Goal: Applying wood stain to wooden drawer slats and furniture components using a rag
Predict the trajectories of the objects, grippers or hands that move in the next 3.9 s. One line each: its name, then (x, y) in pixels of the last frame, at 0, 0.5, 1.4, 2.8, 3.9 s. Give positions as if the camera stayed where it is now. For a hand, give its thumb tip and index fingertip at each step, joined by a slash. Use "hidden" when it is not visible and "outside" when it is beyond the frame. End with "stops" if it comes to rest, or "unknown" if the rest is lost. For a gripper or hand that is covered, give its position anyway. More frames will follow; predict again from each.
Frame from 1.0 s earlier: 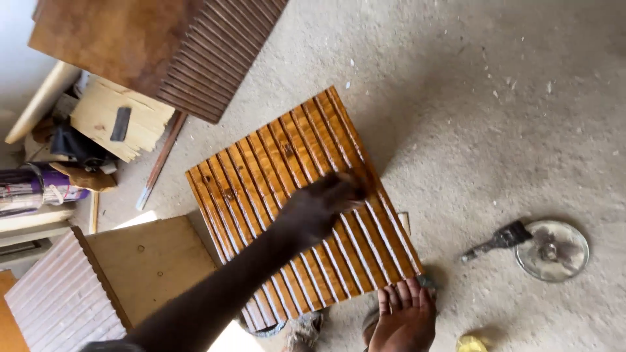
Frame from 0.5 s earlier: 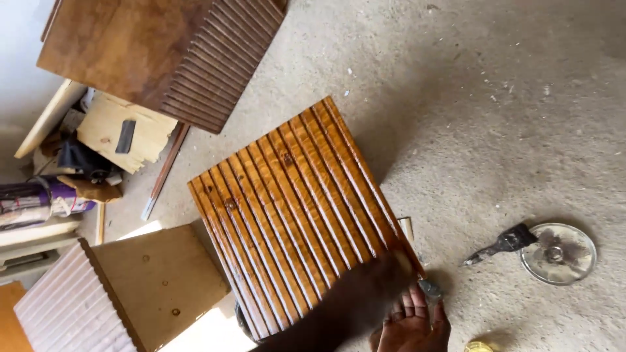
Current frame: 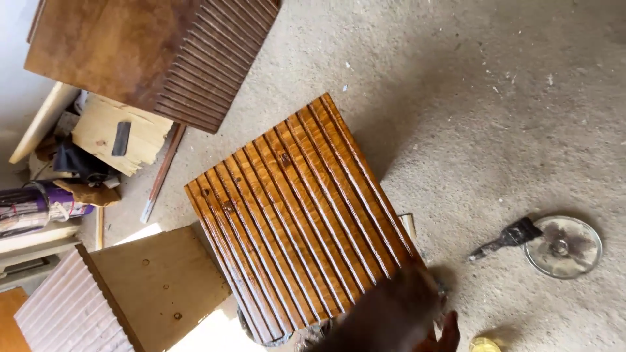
stain-soaked rag: (428, 280) (363, 197) (303, 142) hidden (309, 73)
glossy amber slatted wooden drawer: (301, 217) (300, 208) (309, 213) (300, 217) (311, 199)
left hand: (424, 295)/(421, 266) (347, 210)/(352, 191) (292, 164)/(311, 150) (375, 142)/(365, 149) (321, 73)/(314, 74)
right hand: (450, 312)/(421, 288) (451, 316)/(416, 286) (458, 323)/(420, 284) (431, 308)/(407, 287) (449, 193)/(432, 188)

